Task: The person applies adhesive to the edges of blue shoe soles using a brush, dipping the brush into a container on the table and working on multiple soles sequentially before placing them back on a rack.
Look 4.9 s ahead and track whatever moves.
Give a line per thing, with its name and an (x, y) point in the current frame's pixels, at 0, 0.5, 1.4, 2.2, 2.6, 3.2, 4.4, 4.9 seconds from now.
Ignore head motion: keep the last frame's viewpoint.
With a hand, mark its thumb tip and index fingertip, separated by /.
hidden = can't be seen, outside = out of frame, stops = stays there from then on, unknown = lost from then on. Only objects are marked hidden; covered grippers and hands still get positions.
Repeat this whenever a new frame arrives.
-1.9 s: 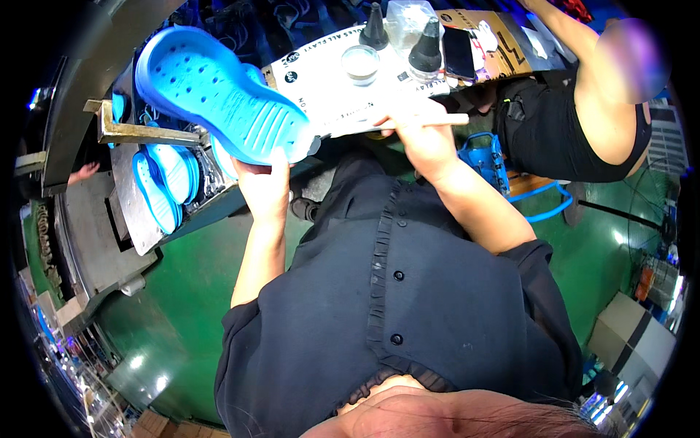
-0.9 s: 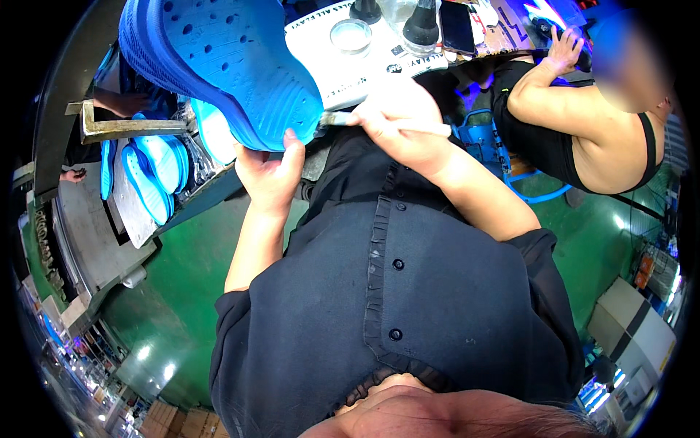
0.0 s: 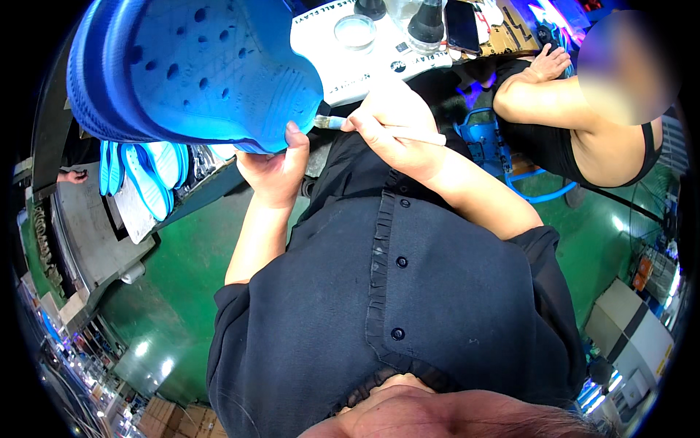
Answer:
wooden-handled glue brush: (380, 130) (398, 117) (408, 117) (481, 104) (474, 95) (407, 22) (380, 24) (413, 19)
stack of blue shoe soles: (202, 71) (223, 62) (251, 62) hidden hidden hidden hidden hidden
stack of blue shoe soles: (246, 55) (246, 55) (246, 55) (246, 55) (246, 55) (250, 86) (223, 71) (200, 65)
left hand: (297, 127)/(252, 111) (299, 125)/(257, 108) (304, 125)/(277, 109) unknown
right hand: (359, 122)/(359, 123) (377, 106)/(370, 113) (386, 101)/(383, 109) (479, 86)/(463, 99) (471, 78)/(455, 89) (395, 11)/(392, 18) (368, 11)/(368, 19) (404, 4)/(386, 13)

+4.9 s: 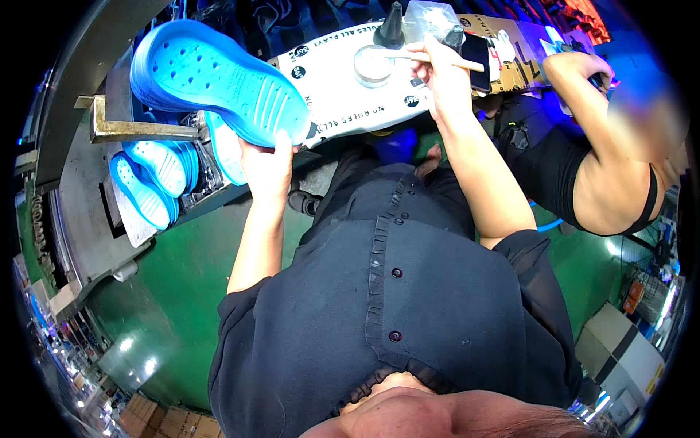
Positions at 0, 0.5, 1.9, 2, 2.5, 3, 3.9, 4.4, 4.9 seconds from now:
wooden-handled glue brush: (433, 59) (372, 139) (383, 147) (372, 149) (449, 127) (476, 125) (440, 124) (434, 126) (409, 147)
stack of blue shoe soles: (222, 88) (218, 92) (210, 121) (213, 119) (194, 87) hidden hidden hidden hidden
stack of blue shoe soles: (225, 148) (225, 148) hidden hidden hidden hidden (231, 128) (233, 115) (236, 83)
left hand: (285, 132)/(259, 115) (298, 141)/(265, 120) (298, 151)/(272, 135) (299, 152)/(271, 132) (283, 146)/(244, 116) unknown
right hand: (427, 44)/(408, 50) (352, 130)/(347, 128) (350, 140)/(351, 138) (345, 142)/(346, 139) (424, 110)/(412, 114) (484, 108)/(463, 118) (438, 108)/(423, 118) (435, 110)/(421, 119) (396, 133)/(384, 137)

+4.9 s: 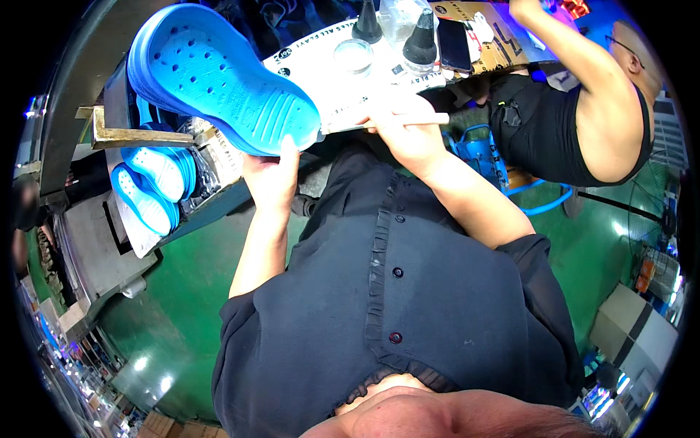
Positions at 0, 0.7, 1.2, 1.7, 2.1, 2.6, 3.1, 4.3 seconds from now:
wooden-handled glue brush: (387, 123) (385, 124) (384, 132) (375, 132) (378, 135) (380, 130) (407, 122) (440, 109)
left hand: (291, 137)/(270, 121) (299, 143)/(277, 125) (301, 143)/(282, 128) (301, 142)/(286, 129) (298, 138)/(268, 119) (303, 138)/(280, 120) (303, 138)/(274, 116) (259, 153)/(258, 148)
right hand: (371, 110)/(362, 117) (367, 111)/(363, 117) (362, 123)/(360, 127) (357, 120)/(354, 125) (363, 121)/(358, 126) (364, 115)/(361, 121) (388, 106)/(384, 111) (438, 92)/(425, 105)

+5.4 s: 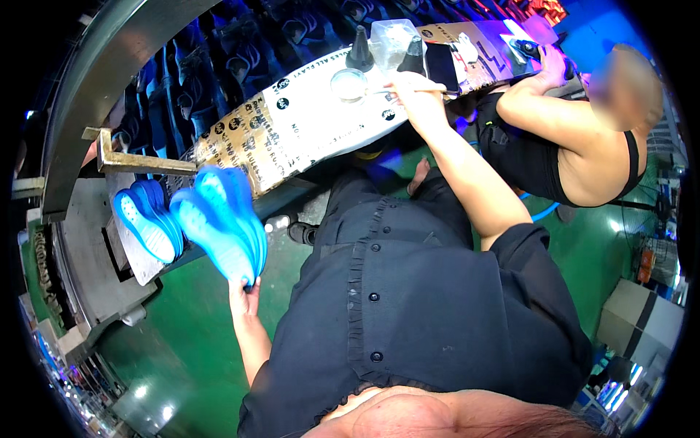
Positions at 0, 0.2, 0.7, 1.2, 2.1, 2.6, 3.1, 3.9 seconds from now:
wooden-handled glue brush: (407, 88) (376, 75) (368, 75) (394, 69) (364, 158) (363, 159) (353, 172) (355, 167)
stack of blue shoe soles: (213, 233) (232, 179) (240, 162) (231, 149) (208, 134) (210, 139) (211, 161) (217, 178)
stack of blue shoe soles: (241, 214) (259, 165) (266, 152) (254, 151) stops
left hand: (243, 279)/(232, 264) (251, 227)/(243, 212) (241, 199)/(241, 190) (257, 185)/(248, 172) (290, 174)/(269, 163) (291, 179)/(272, 168) (294, 178)/(264, 162) (296, 178)/(270, 162)
right hand: (393, 78)/(388, 85) (365, 73)/(365, 76) (355, 72)/(360, 75) (386, 59)/(375, 67) (340, 151)/(341, 157) (337, 155)/(338, 158) (333, 167)/(334, 167) (332, 164)/(333, 161)

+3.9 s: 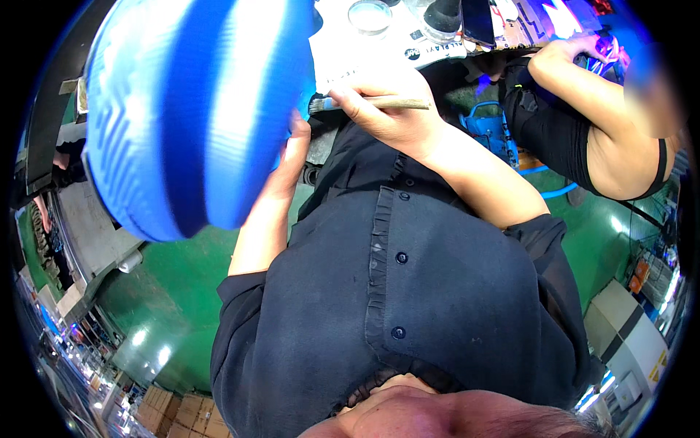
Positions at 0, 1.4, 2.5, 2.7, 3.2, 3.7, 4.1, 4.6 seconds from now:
wooden-handled glue brush: (369, 104) (469, 71) (449, 72) (437, 65) (418, 71) (427, 76) (436, 78) (397, 117)
stack of blue shoe soles: (199, 115) (297, 86) hidden hidden hidden hidden hidden hidden
stack of blue shoe soles: (132, 175) (132, 175) (132, 175) (132, 175) (165, 189) (199, 112) (183, 125) (204, 81)
stack of blue shoe soles: (153, 165) (153, 165) (153, 165) (153, 165) (185, 174) (220, 103) (210, 152) (210, 152)
left hand: (296, 113)/(265, 95) (292, 133)/(294, 103) (183, 198)/(177, 209) (157, 208)/(165, 211) (204, 221)/(192, 208) (225, 151)/(215, 145) (194, 147)/(194, 136) (283, 127)/(236, 105)
right hand: (340, 97)/(341, 95) (456, 56)/(441, 61) (450, 53)/(435, 62) (436, 47)/(423, 57) (416, 53)/(403, 64) (419, 59)/(404, 70) (434, 62)/(416, 70) (374, 106)/(365, 108)

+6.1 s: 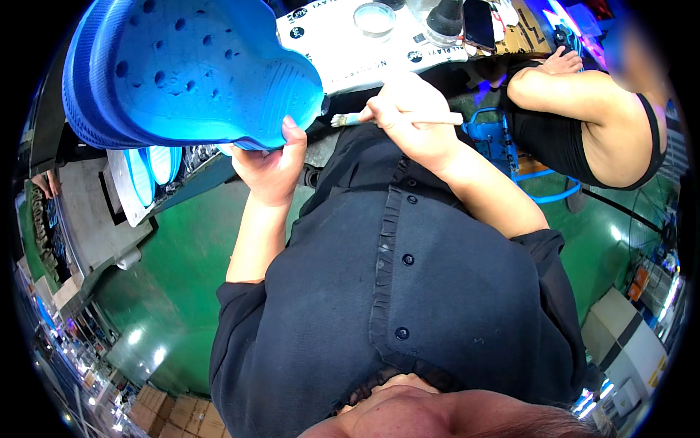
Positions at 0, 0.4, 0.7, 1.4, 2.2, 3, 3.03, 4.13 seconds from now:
wooden-handled glue brush: (396, 117) (393, 118) (388, 111) (431, 100) (480, 97) (446, 88) (447, 89) (499, 97)
stack of blue shoe soles: (197, 71) (198, 67) (203, 63) (189, 39) hidden hidden hidden hidden
stack of blue shoe soles: (218, 134) (218, 134) (218, 134) (218, 134) (218, 134) (215, 91) (215, 91) hidden
left hand: (292, 121)/(245, 107) (292, 117)/(240, 99) (290, 114)/(231, 93) (280, 107)/(237, 84) unknown
right hand: (371, 110)/(370, 111) (370, 110)/(367, 110) (371, 101)/(364, 101) (416, 82)/(405, 86) (478, 79)/(461, 91) (445, 69)/(430, 82) (446, 70)/(430, 82) (504, 83)/(488, 89)

